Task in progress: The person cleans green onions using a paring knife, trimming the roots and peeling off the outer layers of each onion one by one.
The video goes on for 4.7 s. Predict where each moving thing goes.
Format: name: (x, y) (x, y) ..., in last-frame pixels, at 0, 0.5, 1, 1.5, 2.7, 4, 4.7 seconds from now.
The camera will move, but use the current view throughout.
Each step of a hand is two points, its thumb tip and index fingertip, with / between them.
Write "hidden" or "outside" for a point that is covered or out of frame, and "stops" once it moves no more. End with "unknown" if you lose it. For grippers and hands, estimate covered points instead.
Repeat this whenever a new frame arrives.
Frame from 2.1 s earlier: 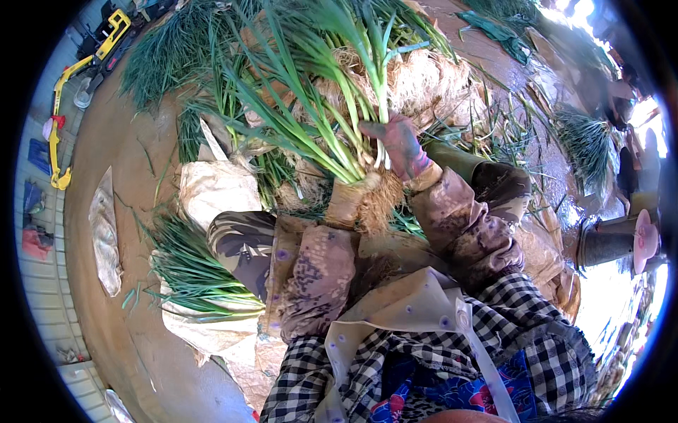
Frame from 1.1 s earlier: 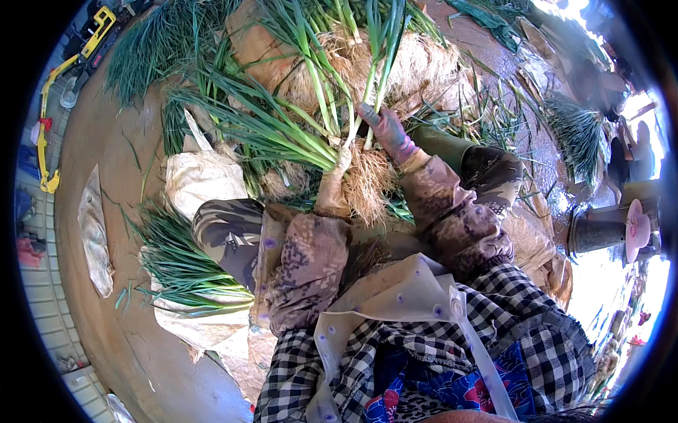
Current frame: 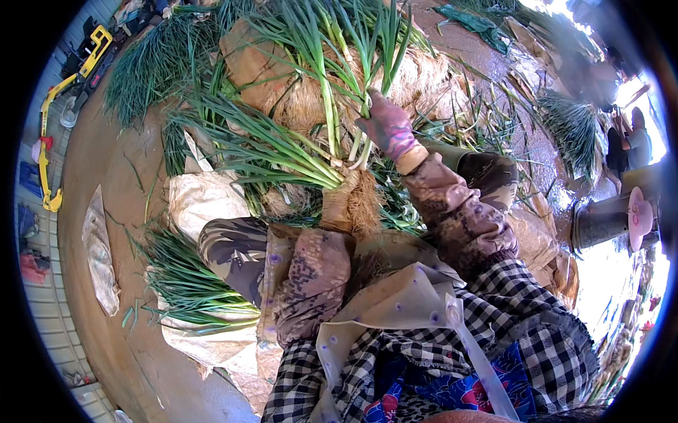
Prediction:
bunch of green onions: (323, 148) (323, 146) (326, 150) (322, 150) (306, 160) (322, 153) (308, 150)
small paring knife: (361, 124) (366, 90) hidden hidden hidden hidden hidden
left hand: (357, 172)/(355, 162) (362, 168)/(361, 157) (348, 166)/(350, 158) (342, 162)/(345, 156) (346, 153)/(350, 151) (363, 183)/(361, 173) (335, 171)/(332, 160)
right hand: (363, 111)/(368, 100) (364, 86)/(362, 83) (537, 84)/(530, 80) (533, 170)/(541, 167) (343, 144)/(349, 145) (359, 157)/(352, 153) (354, 174)/(346, 165)

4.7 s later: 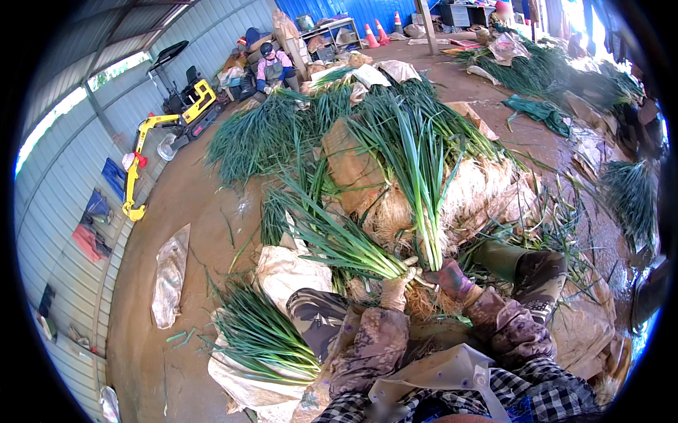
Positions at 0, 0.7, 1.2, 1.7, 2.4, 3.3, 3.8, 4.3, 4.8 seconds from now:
bunch of green onions: (392, 249) (363, 250) (322, 263) (370, 236) (380, 235) (370, 239) (365, 242) (345, 248) (392, 235)
small paring knife: hidden hidden hidden hidden (399, 246) (416, 232) (451, 232) (482, 231) (411, 219)
left hand: (412, 268)/(411, 259) (404, 257)/(406, 251) (370, 251)/(371, 243) (407, 240)/(397, 222) (414, 250)/(412, 244) (395, 256)/(390, 231) (402, 252)/(398, 243) (359, 242)/(362, 228) (424, 261)/(420, 246)
right hand: (427, 272)/(422, 264) (435, 244)/(434, 244) (465, 204)/(467, 206) (438, 225)/(433, 215) (405, 240)/(405, 241) (433, 225)/(424, 220) (410, 259)/(413, 257) (483, 221)/(481, 222) (406, 218)/(410, 205)

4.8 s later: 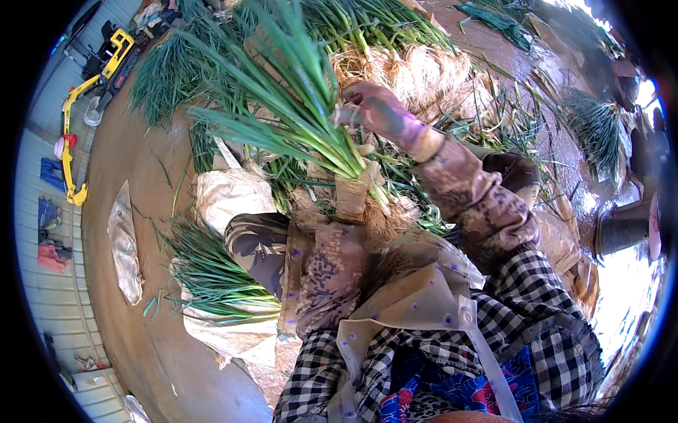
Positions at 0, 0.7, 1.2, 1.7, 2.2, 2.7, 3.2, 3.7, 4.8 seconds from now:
bunch of green onions: (323, 137) (316, 154) (275, 147) (299, 153) (277, 163) (290, 165) (275, 169) (289, 168) (308, 156)
small paring knife: (343, 115) hidden hidden (370, 145) (448, 106) (355, 154) (356, 152) (356, 150) hidden
left hand: (367, 164)/(359, 147) (340, 167)/(351, 152) (275, 136)/(289, 118) (341, 150)/(337, 132) (319, 144)/(319, 142) (337, 154)/(333, 147) (322, 156)/(316, 145) (322, 151)/(324, 146) (349, 161)/(351, 140)
right hand: (338, 115)/(341, 100) (463, 87)/(455, 81) (431, 121)/(419, 110) (382, 151)/(375, 137) (441, 103)/(448, 97) (358, 156)/(355, 149) (385, 101)/(385, 102) (362, 149)/(358, 146) (407, 129)/(405, 123)

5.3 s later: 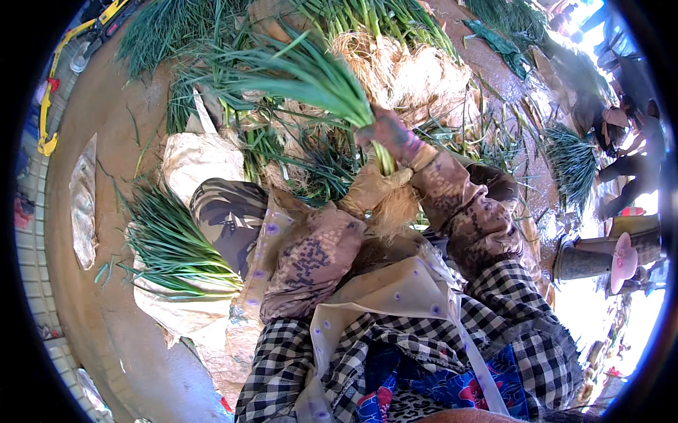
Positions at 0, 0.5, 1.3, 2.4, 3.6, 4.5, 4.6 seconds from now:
bunch of green onions: (355, 111) (448, 90) (432, 99) (343, 130) (178, 160) (190, 267) (190, 244)
small paring knife: hidden hidden hidden (369, 119) hidden (368, 141) (376, 123)
left hand: (405, 173)/(397, 159) (311, 138)/(317, 135) (350, 197)/(348, 188) (375, 152)/(378, 152) (200, 148)/(198, 142) (202, 260)/(191, 263) (186, 250)/(178, 254)
right hand: (364, 120)/(352, 113) (451, 67)/(432, 56) (439, 81)/(414, 76) (364, 112)/(363, 113) (378, 153)/(372, 152) (367, 143)/(363, 145) (376, 122)/(369, 121)

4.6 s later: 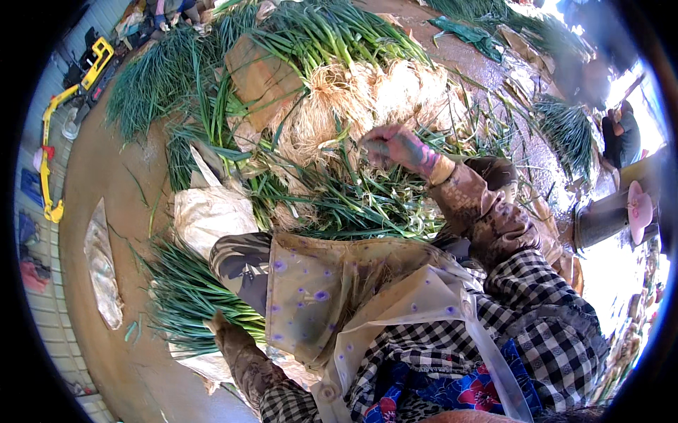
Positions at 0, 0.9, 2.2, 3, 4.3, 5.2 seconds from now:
bunch of green onions: hidden (316, 96) (310, 143) (325, 136) (319, 143) (318, 144)
small paring knife: (369, 146) hidden hidden (334, 108) (327, 136) (336, 132)
left hand: (210, 297)/(203, 302) (291, 137)/(326, 132) (352, 172)/(362, 170) (368, 187)/(360, 171) (358, 186)/(353, 178) (353, 186)/(348, 177)
right hand: (368, 145)/(362, 145) (341, 146)/(341, 132) (346, 116)/(360, 86) (333, 101)/(335, 99) (318, 132)/(324, 127) (337, 120)/(333, 118)

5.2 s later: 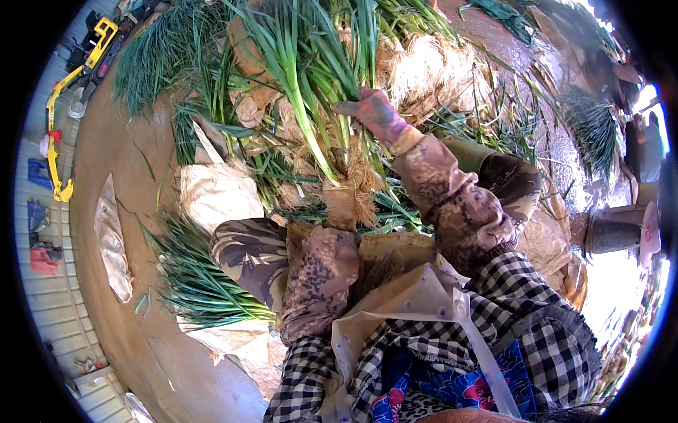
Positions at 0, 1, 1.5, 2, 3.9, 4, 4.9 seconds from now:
small paring knife: (342, 108) (354, 124) (361, 133) (367, 140) hidden hidden (390, 98)
handful of peeled onion leaves: hidden (429, 118) (378, 139) (376, 123) (558, 82) (571, 87) hidden
left hand: (360, 170)/(354, 159) (336, 156)/(345, 152) (323, 171)/(342, 166) (332, 161)/(351, 157) (341, 168)/(345, 154) (341, 166)/(347, 153) (353, 162)/(363, 147)
right hand: (343, 96)/(340, 91) (429, 106)/(414, 104) (358, 134)/(359, 132) (368, 130)/(359, 131) (548, 80)/(549, 77) (555, 86)/(560, 83) (399, 100)/(390, 88)

